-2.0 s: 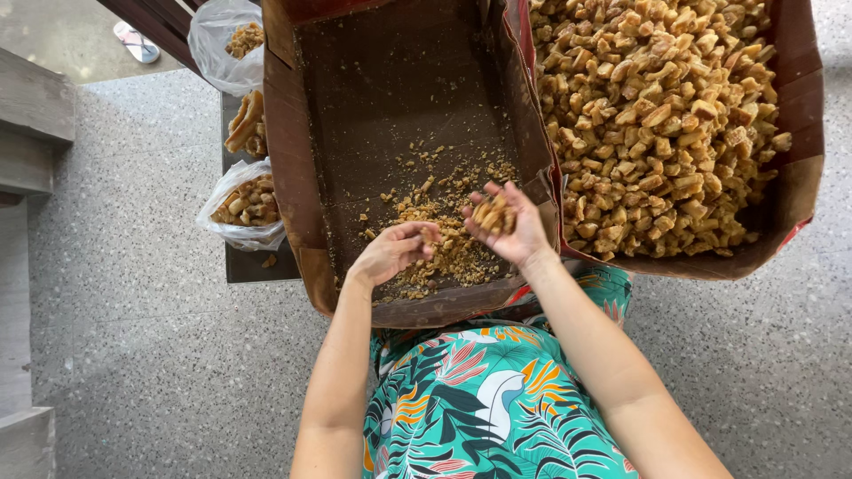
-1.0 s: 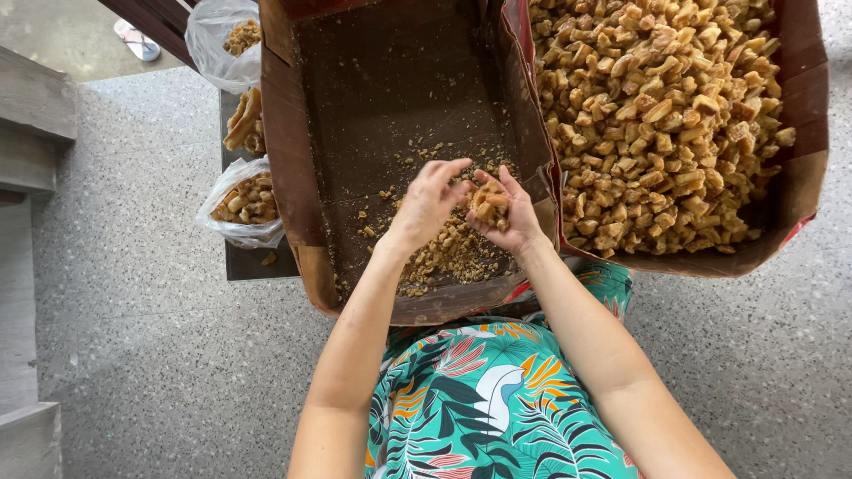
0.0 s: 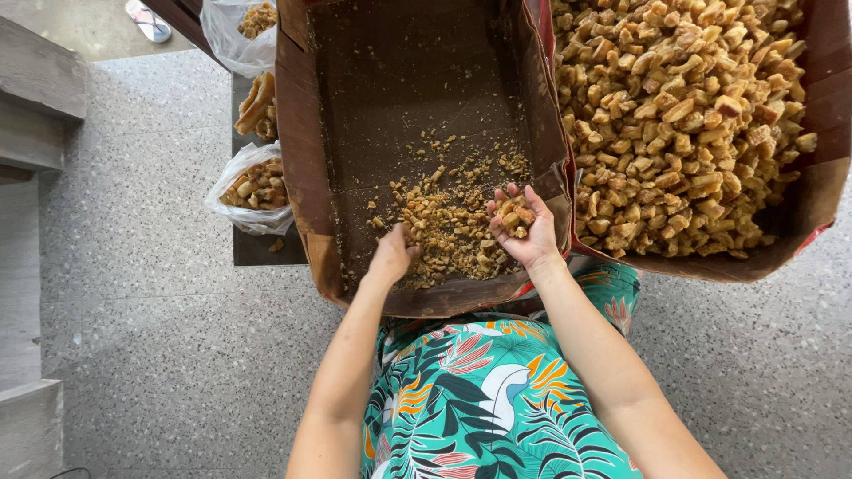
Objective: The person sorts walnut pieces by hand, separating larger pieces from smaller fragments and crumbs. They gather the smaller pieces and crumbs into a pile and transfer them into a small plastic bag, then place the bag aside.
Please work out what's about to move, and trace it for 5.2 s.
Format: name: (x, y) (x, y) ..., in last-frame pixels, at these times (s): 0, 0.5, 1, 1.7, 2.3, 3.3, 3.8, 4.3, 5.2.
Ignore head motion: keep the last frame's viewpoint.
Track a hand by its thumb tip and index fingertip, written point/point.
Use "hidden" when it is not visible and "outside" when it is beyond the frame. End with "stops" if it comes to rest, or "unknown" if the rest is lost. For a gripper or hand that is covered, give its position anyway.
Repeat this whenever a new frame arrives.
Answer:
pile of walnut crumbs: (447, 226) (447, 226) (447, 226) (447, 226) (447, 226) (447, 226) (447, 226) (448, 227) (453, 243)
left hand: (418, 247)/(408, 237) (422, 268)/(414, 265) (498, 278)/(508, 260) (433, 246)/(437, 237) (448, 243)/(445, 239) (360, 233)/(358, 209) (368, 195)/(342, 178) (432, 205)/(433, 193) (423, 214)/(429, 208)
right hand: (529, 188)/(515, 189) (531, 190)/(518, 190) (540, 189)/(523, 186) (534, 192)/(522, 190) (522, 194)/(504, 196) (701, 74)/(746, 49) (495, 166)/(512, 146) (457, 200)/(452, 186) (476, 206)/(469, 197)

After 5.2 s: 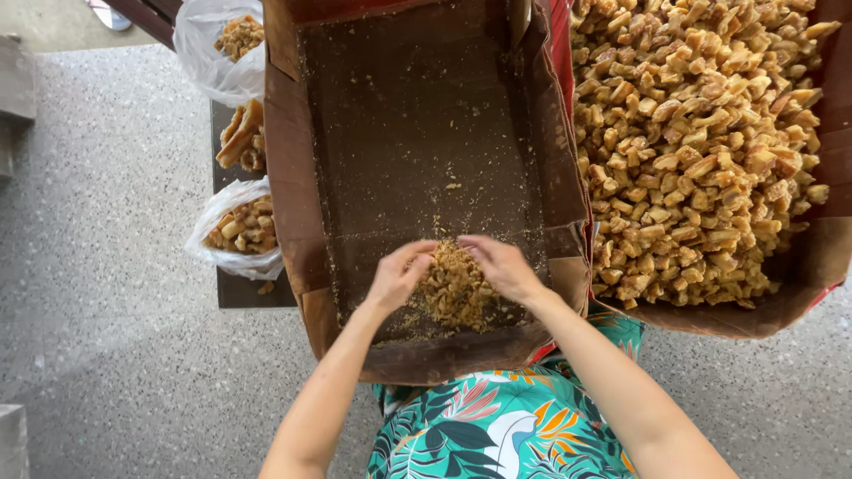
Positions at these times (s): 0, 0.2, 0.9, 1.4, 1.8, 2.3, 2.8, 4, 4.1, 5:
left hand: (422, 256)/(428, 247) (401, 258)/(393, 256) (421, 292)/(406, 307) (469, 281)/(463, 269) (452, 291)/(447, 276) (446, 290)/(442, 274) (442, 262)/(462, 261) (119, 166)/(125, 161) (135, 170)/(130, 160) (423, 309)/(403, 259)
right hand: (479, 248)/(470, 236) (518, 257)/(515, 236) (496, 285)/(503, 286) (503, 286)/(495, 282) (482, 271)/(480, 266) (472, 270)/(473, 263) (466, 277)/(460, 269) (494, 280)/(494, 240) (494, 280)/(494, 239) (486, 297)/(488, 250)

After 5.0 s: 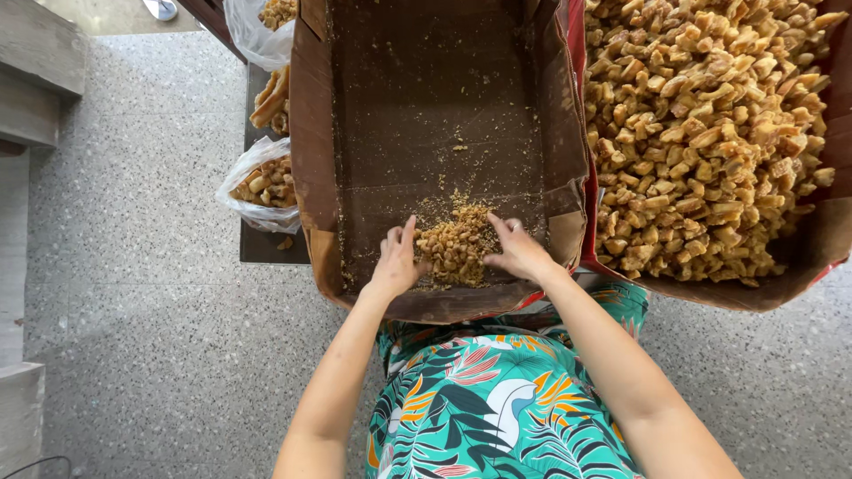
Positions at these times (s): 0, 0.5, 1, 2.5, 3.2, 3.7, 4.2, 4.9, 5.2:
left hand: (428, 267)/(412, 218) (436, 231)/(432, 208) (442, 250)/(460, 237) (405, 280)/(402, 276) (370, 275)/(357, 232) (381, 240)/(371, 218) (359, 278)/(351, 269) (352, 267)/(348, 273) (357, 272)/(354, 275)
right hand: (489, 262)/(493, 218) (471, 223)/(465, 208) (480, 253)/(458, 231) (476, 289)/(490, 276) (520, 252)/(524, 243) (504, 228)/(500, 220) (518, 242)/(527, 237) (521, 260)/(523, 246) (503, 262)/(501, 256)

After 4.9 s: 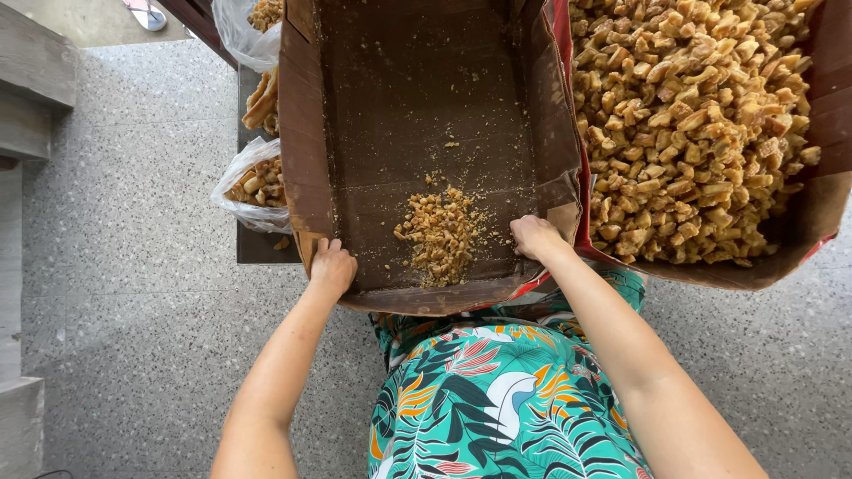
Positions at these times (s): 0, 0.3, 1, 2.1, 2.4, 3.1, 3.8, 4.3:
left hand: (350, 264)/(346, 270) (354, 269)/(351, 272) (429, 251)/(424, 250) (414, 240)/(408, 232) (405, 197)/(398, 181) (464, 177)/(461, 155) (403, 192)/(395, 168) (404, 180)/(396, 156)
right hand: (518, 252)/(520, 238) (501, 255)/(498, 249) (446, 257)/(452, 254) (498, 219)/(501, 204) (500, 173)/(504, 163) (491, 134)/(506, 111) (451, 121)/(454, 96) (492, 110)/(505, 86)

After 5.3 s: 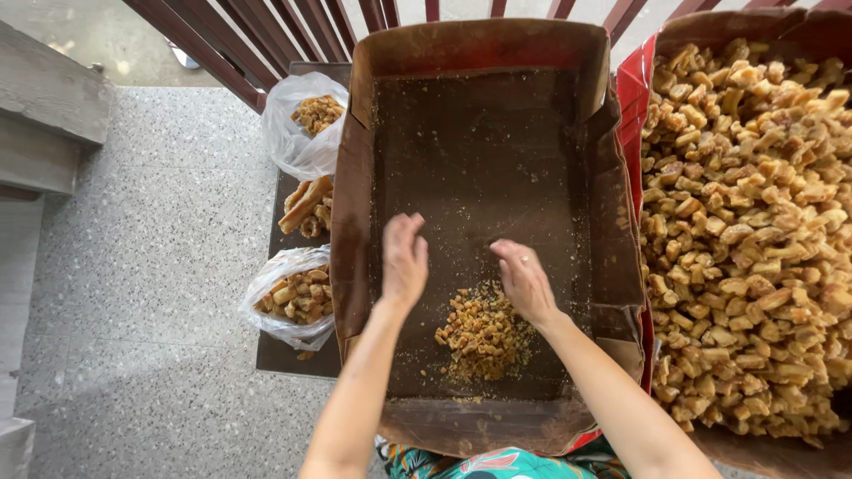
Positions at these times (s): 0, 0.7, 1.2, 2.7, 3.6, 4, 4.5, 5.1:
small white plastic bag of crumbs: (306, 124) (292, 102) (388, 152) (479, 232) (475, 247) (476, 246) (477, 252) (471, 242)
left hand: (421, 240)/(418, 219) (283, 106)/(232, 60) (368, 149)/(366, 78) (437, 252)/(424, 233) (428, 246)/(413, 217) (451, 270)/(455, 255) (432, 288)/(443, 242) (437, 281)/(439, 233)
right hand: (497, 265)/(491, 245) (507, 275)/(511, 235) (522, 218)/(554, 179) (545, 205)/(535, 211) (491, 316)/(515, 284) (457, 348)/(454, 316) (480, 304)/(479, 297) (505, 270)/(502, 257)

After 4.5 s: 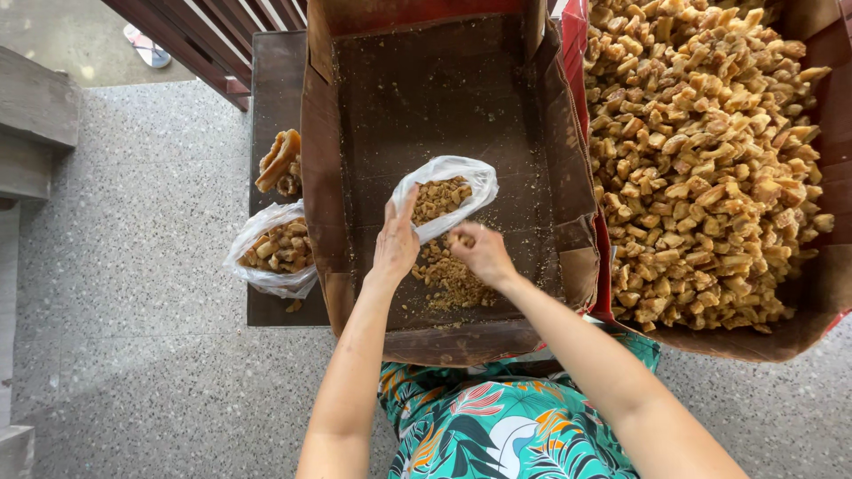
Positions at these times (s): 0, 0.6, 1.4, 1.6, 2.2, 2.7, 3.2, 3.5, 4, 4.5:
small white plastic bag of crumbs: (445, 196) (438, 187) (436, 193) (438, 194) (438, 173) (426, 177) (426, 167) stops
left hand: (407, 233)/(412, 187) (410, 225)/(406, 176) (410, 229)/(401, 185) (412, 235)/(402, 189) (424, 192)/(404, 140) (398, 212)/(379, 167) (413, 288)/(405, 246) (415, 302)/(404, 279) (430, 303)/(424, 304) (400, 288)/(400, 289)
right hand: (453, 244)/(451, 239) (470, 204)/(468, 197) (447, 268)/(444, 257) (450, 255)/(451, 251) (474, 167)/(465, 160) (444, 238)/(440, 215) (520, 271)/(507, 240) (504, 295)/(517, 279) (484, 292)/(497, 298) (476, 269)/(488, 219)

